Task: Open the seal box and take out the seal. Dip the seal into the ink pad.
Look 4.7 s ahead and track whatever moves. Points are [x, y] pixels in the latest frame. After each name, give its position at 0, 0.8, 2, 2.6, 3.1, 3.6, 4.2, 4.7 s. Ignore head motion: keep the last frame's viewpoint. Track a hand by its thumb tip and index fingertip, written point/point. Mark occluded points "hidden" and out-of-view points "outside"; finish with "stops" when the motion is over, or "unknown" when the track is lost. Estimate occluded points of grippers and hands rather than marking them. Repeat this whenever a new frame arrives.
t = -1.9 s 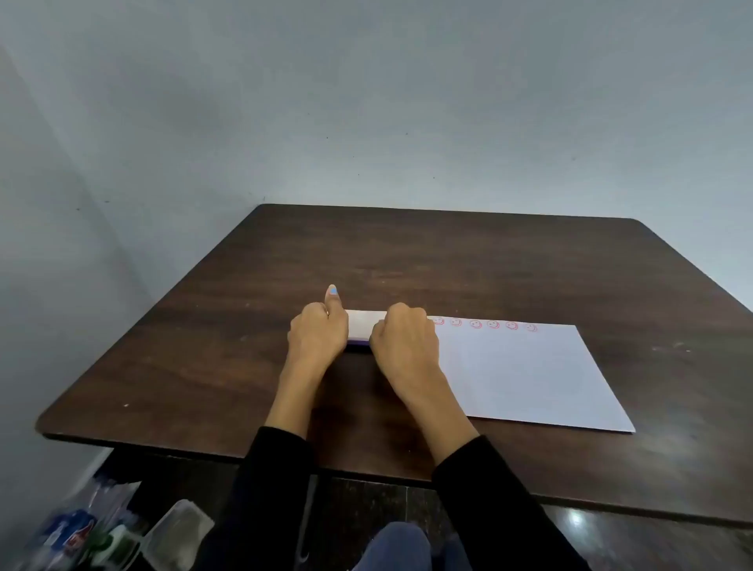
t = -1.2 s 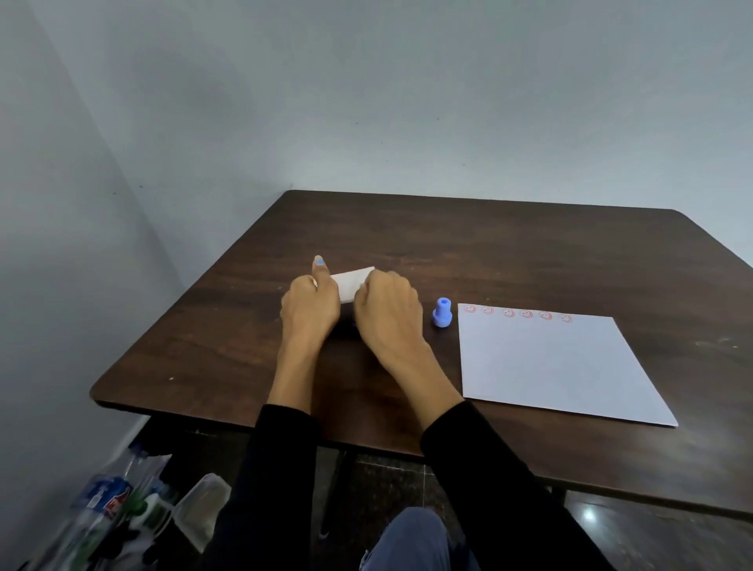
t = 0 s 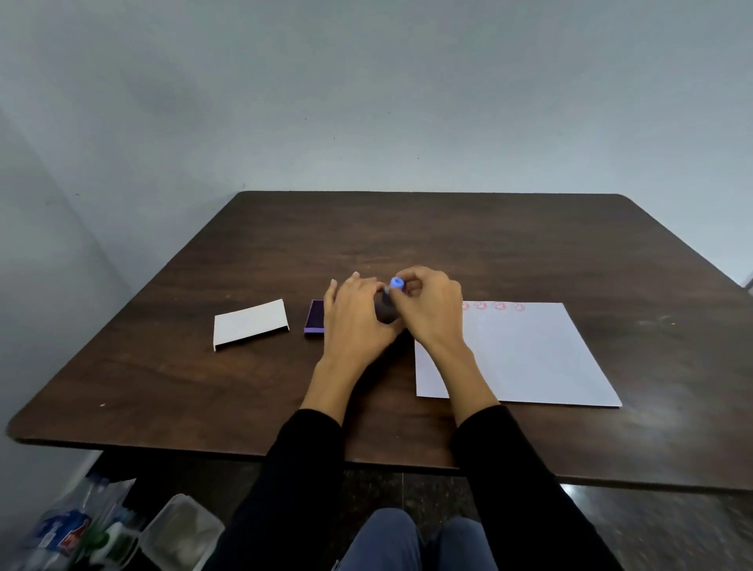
small blue stamp: [397, 286] [390, 285] [406, 271] [410, 261] [408, 265] [380, 280] [345, 304] [343, 306]
round blue stamp cap: hidden [384, 299] [400, 323] [406, 329] stops
left hand: [402, 313]/[383, 280] [386, 299]/[377, 295] [409, 329]/[394, 310] [357, 335]/[334, 296] [369, 338]/[340, 300] [365, 341]/[341, 301] [356, 334]/[345, 299] [352, 333]/[341, 296]
right hand: [390, 285]/[395, 280] [374, 278]/[391, 276] [410, 269]/[408, 255] [414, 263]/[408, 256] [419, 258]/[405, 253] [379, 277]/[387, 265] [336, 307]/[342, 299] [332, 306]/[346, 303]

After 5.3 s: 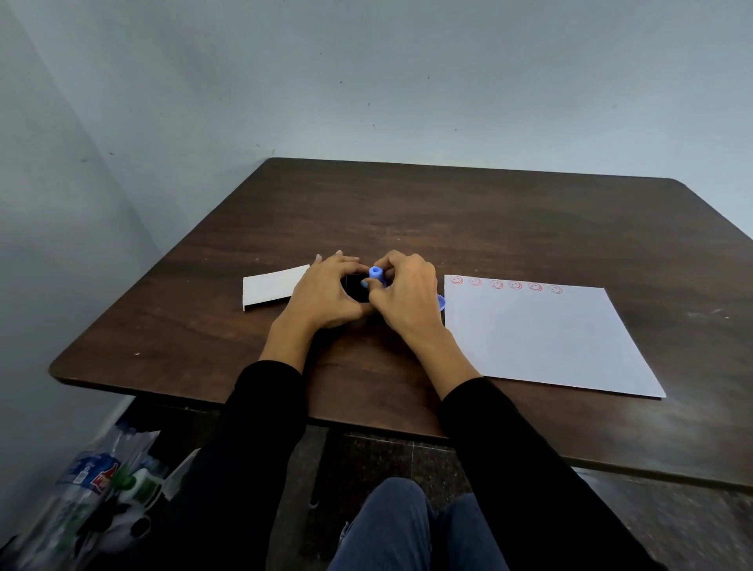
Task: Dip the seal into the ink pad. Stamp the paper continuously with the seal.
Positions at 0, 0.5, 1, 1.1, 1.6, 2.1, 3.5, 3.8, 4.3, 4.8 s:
small blue stamp: [375, 276] [375, 275] [375, 275] [376, 275] [428, 235] [602, 248] [583, 278] stops
left hand: [374, 301]/[369, 265] [374, 301]/[369, 266] [373, 300]/[368, 264] [375, 300]/[370, 264] [412, 298]/[398, 257] [462, 307]/[458, 288] [478, 318]/[470, 269] stops
right hand: [365, 278]/[374, 274] [367, 278]/[373, 272] [365, 277]/[376, 272] [363, 276]/[376, 271] [418, 228]/[432, 223] [597, 237]/[611, 239] [565, 277]/[581, 268] stops

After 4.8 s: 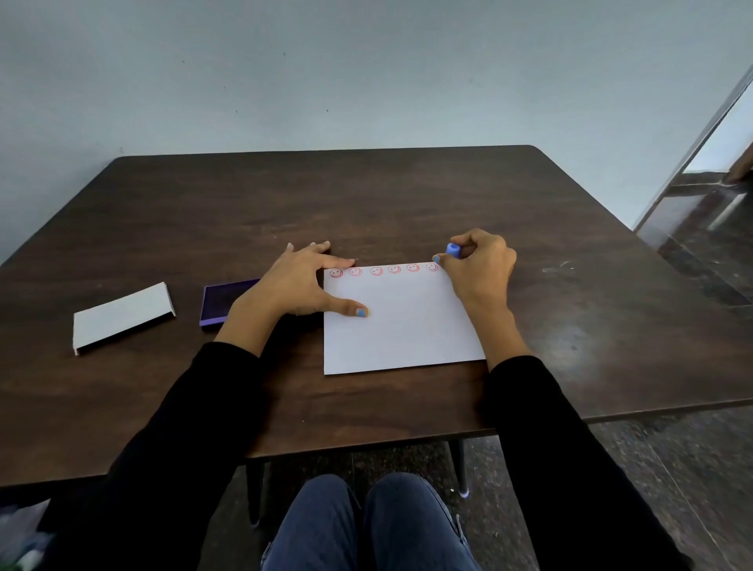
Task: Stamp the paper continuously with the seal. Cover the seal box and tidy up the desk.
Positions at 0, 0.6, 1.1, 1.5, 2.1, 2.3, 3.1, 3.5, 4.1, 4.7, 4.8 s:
small blue stamp: [453, 252] [500, 238] [500, 238] [500, 237] [347, 201] [309, 214] [301, 228] [298, 226] [297, 229] [296, 263] [299, 269]
round blue stamp cap: [311, 302] [311, 302] [311, 302] [311, 304] [289, 244] [288, 244] [288, 238] [287, 233] [285, 237] [296, 277] [299, 282]
left hand: [362, 307]/[352, 259] [363, 306]/[353, 257] [312, 327]/[310, 291] [316, 311]/[310, 297] [301, 250]/[295, 235] [297, 248]/[294, 233] [303, 243]/[294, 221] [296, 237]/[289, 214] [297, 241]/[292, 222] [245, 232]/[250, 205] [242, 232]/[249, 205]
right hand: [440, 253]/[452, 244] [493, 221]/[509, 229] [500, 220]/[511, 229] [497, 219]/[508, 230] [341, 199]/[354, 190] [302, 212]/[314, 204] [295, 224]/[306, 217] [301, 220]/[303, 215] [297, 225]/[302, 218] [294, 258]/[291, 249] [295, 265]/[292, 256]

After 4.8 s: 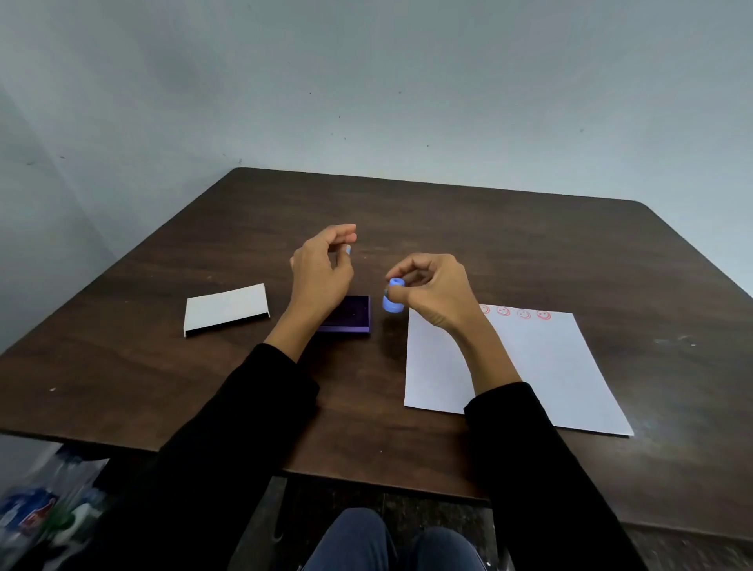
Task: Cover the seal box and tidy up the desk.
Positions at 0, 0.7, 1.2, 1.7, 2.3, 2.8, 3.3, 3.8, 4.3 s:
white ink pad lid: [227, 308] [227, 308] [223, 304] [277, 282] [334, 306] stops
left hand: [344, 249]/[355, 225] [298, 237]/[299, 214] [193, 293]/[176, 292] [232, 290]/[220, 270] [289, 315]/[279, 284] [293, 321]/[289, 295] [290, 321]/[288, 291] [290, 319]/[288, 283] [289, 320]/[285, 281]
right hand: [387, 289]/[386, 279] [390, 239]/[389, 253] [256, 291]/[272, 284] [302, 290]/[312, 267] [371, 318]/[370, 304] [372, 320]/[369, 304] [391, 316]/[386, 294] [415, 336]/[441, 315] [410, 313]/[434, 279]

